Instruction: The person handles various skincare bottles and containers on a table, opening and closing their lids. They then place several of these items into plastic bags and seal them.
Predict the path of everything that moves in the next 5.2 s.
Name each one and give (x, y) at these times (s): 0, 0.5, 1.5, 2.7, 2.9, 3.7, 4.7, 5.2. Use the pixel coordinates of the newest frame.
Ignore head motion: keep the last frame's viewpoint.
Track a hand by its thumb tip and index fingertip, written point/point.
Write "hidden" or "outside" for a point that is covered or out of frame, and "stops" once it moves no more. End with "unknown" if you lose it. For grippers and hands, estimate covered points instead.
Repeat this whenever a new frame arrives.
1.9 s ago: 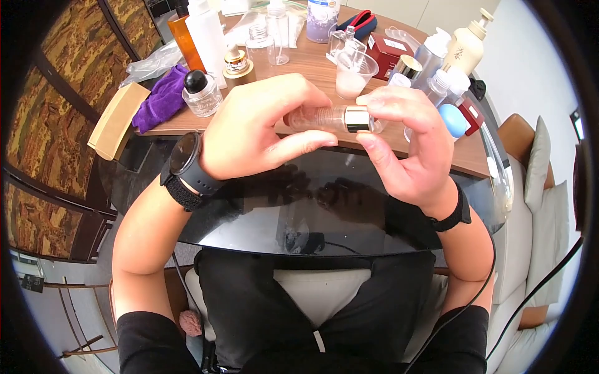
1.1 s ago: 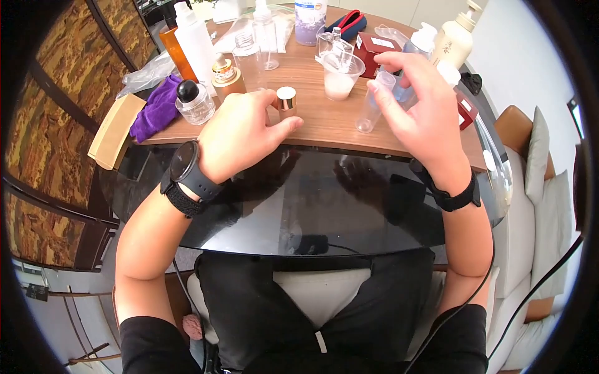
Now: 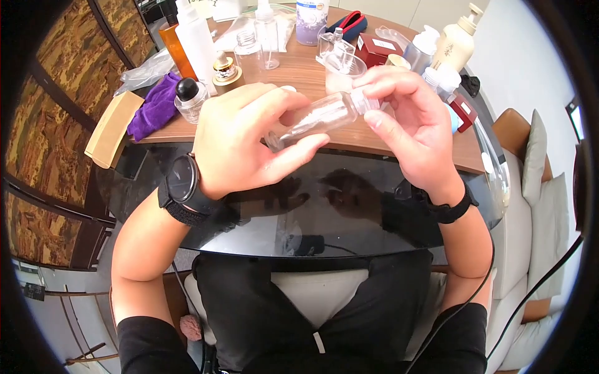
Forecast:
slim clear bottle with translucent cap: (320, 118) (323, 120) (320, 117) (309, 123) (315, 119) (371, 110) stops
white jar with blue lid: (452, 121) (452, 121) (452, 121) (452, 121) (452, 121) hidden (440, 120) (492, 64)
left hand: (313, 138)/(304, 103) (310, 138)/(301, 102) (313, 141)/(294, 100) (303, 124)/(287, 101) (306, 131)/(283, 99) (307, 137)/(305, 105) (307, 134)/(306, 116) (313, 151)/(310, 95)
right hand: (367, 112)/(368, 84) (368, 117)/(368, 82) (370, 132)/(374, 89) (371, 124)/(372, 91) (360, 133)/(366, 108) (376, 91)/(384, 79) (439, 123)/(447, 108) (501, 72)/(493, 40)

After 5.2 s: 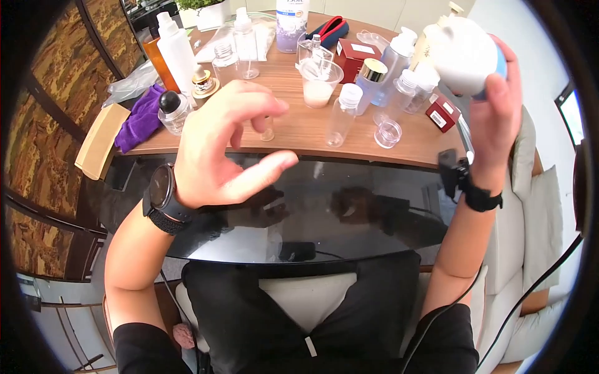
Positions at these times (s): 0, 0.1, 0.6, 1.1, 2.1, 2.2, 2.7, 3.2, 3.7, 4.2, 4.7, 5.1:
white jar with blue lid: (468, 61) (395, 87) (303, 149) (296, 164) (296, 154) (299, 156) (299, 170) (313, 170) (437, 131) (430, 126) (422, 125) (422, 125)
left hand: (285, 160)/(277, 106) (297, 181)/(282, 90) (295, 196)/(284, 108) (280, 197)/(282, 117) (285, 194)/(283, 105) (287, 191)/(292, 120) (286, 192)/(305, 167) (297, 188)/(319, 177) (281, 165)/(304, 141) (285, 161)/(304, 140) (286, 161)/(301, 140) (287, 163)/(303, 145)
right hand: (477, 68)/(470, 36) (418, 116)/(413, 43) (317, 189)/(324, 105) (312, 198)/(314, 210) (314, 200)/(324, 115) (315, 206)/(326, 114) (328, 144)/(311, 137) (321, 193)/(305, 133) (428, 145)/(432, 119) (431, 128)/(436, 109) (427, 72)/(438, 60) (422, 79)/(438, 72)

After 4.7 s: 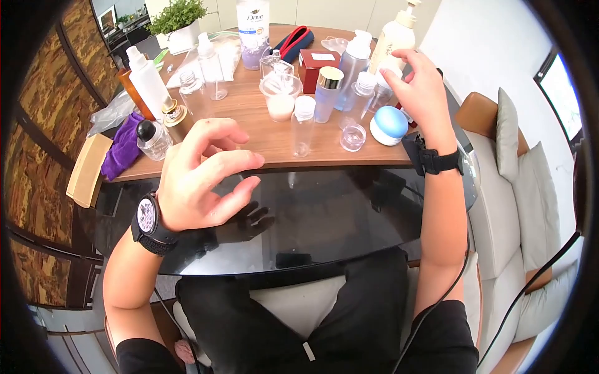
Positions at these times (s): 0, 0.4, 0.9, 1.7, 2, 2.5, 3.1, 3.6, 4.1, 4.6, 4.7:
clear bottle with wide white cap: (387, 85) (389, 86) (319, 111) (261, 166) (262, 167) (251, 167) (261, 167) (253, 167) (246, 154) (252, 176) (255, 176)
left hand: (249, 177)/(255, 158) (249, 179)/(257, 162) (257, 199)/(232, 128) (255, 200)/(247, 142) (256, 198)/(250, 143) (251, 197)/(241, 138) (254, 193)/(243, 142) (246, 197)/(234, 144) (246, 185)/(227, 132) (255, 202)/(243, 151) (259, 201)/(247, 153)
right hand: (386, 71)/(397, 57) (383, 78)/(399, 69) (361, 120)/(374, 53) (283, 190)/(265, 140) (291, 187)/(283, 113) (297, 184)/(298, 132) (295, 190)/(285, 118) (294, 175)/(274, 129) (313, 176)/(322, 129) (292, 200)/(279, 134) (287, 200)/(268, 154)

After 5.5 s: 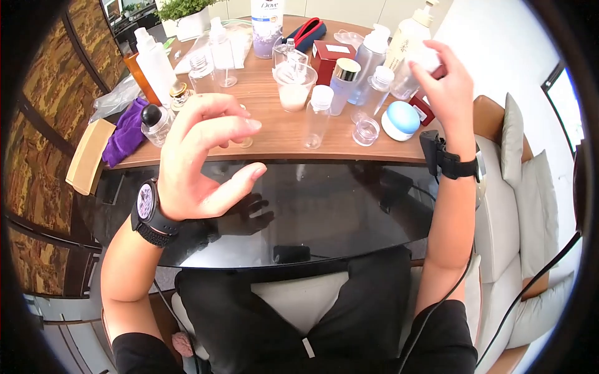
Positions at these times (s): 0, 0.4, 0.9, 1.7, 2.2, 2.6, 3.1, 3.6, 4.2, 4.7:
clear bottle with wide white cap: (415, 75) (406, 78) hidden hidden (382, 82) stops
frosted blue bottle with gold cap: (342, 86) (342, 86) (342, 86) (332, 83) (265, 160) (267, 163) (263, 157) (260, 165) (256, 155) (258, 159)
left hand: (254, 167)/(253, 122) (256, 172)/(254, 138) (256, 170)/(261, 143) (261, 167)/(245, 108) (257, 174)/(265, 134) (266, 189)/(268, 136) (262, 186)/(260, 133) (263, 192)/(257, 145) (260, 179)/(259, 128) (259, 175)/(266, 131)
right hand: (416, 63)/(429, 44) (404, 68)/(415, 57) (358, 96)/(350, 71) (361, 128)/(419, 97) (298, 185)/(300, 133) (308, 174)/(298, 113) (309, 173)/(296, 135) (317, 160)/(307, 175) (306, 167)/(300, 130) (302, 182)/(305, 124)

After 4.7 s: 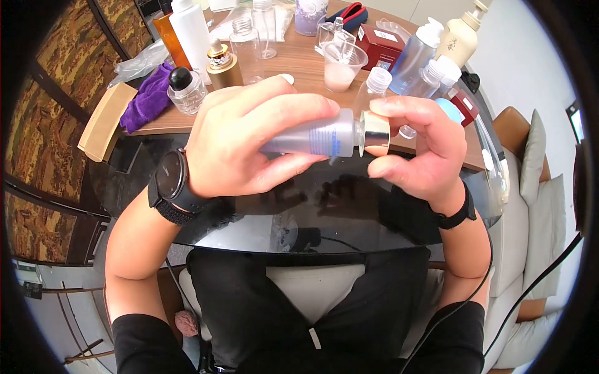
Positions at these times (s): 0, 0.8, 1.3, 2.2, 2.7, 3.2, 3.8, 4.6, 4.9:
frosted blue bottle with gold cap: (316, 134) (313, 117) (316, 130) (460, 47) (396, 80) (394, 69) stops
glass perfume bottle with black cap: (187, 91) (187, 91) (187, 91) (187, 91) (187, 91) (187, 91) (183, 90) (345, 149) (345, 143)
left hand: (308, 153)/(329, 104) (305, 149)/(311, 86) (308, 163)/(317, 98) (305, 150)/(282, 37) (303, 144)/(308, 129) (196, 44)/(199, 29) (186, 76)/(173, 72) (297, 182)/(313, 127) (303, 167)/(300, 110)
right hand: (358, 166)/(374, 102) (378, 156)/(413, 80) (366, 151)/(381, 96) (492, 83)/(520, 69) (405, 75)/(410, 64) (407, 75)/(408, 50) (427, 69)/(430, 59) (343, 213)/(365, 116) (342, 175)/(361, 122)

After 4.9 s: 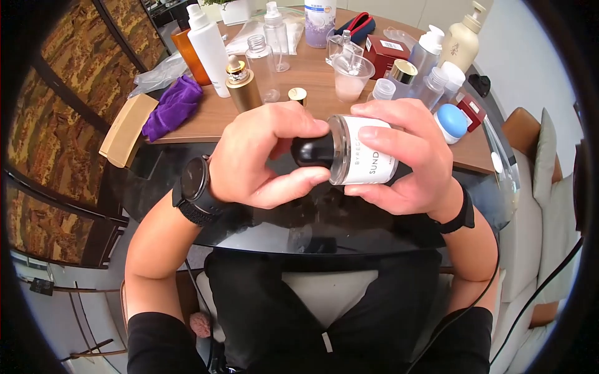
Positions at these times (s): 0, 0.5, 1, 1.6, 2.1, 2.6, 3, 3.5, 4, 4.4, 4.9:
glass perfume bottle with black cap: (351, 151) (359, 140) (354, 146) (351, 149) (352, 151) (353, 151) (367, 147) (354, 151) (383, 128) (356, 149) (335, 181)
left hand: (315, 173)/(311, 122) (311, 156)/(308, 105) (320, 169)/(320, 120) (314, 188)/(306, 129) (321, 188)/(315, 141) (321, 182)/(324, 132) (307, 156)/(330, 140) (320, 179)/(316, 129) (310, 160)/(308, 108) (319, 178)/(325, 124) (315, 206)/(329, 142)
right hand: (351, 180)/(363, 132) (361, 160)/(365, 148) (358, 166)/(361, 151) (356, 168)/(357, 151) (351, 168)/(355, 145) (347, 185)/(358, 132) (354, 196)/(376, 118) (347, 182)/(360, 150) (366, 171)/(404, 107) (350, 187)/(370, 129) (343, 209)/(355, 174)

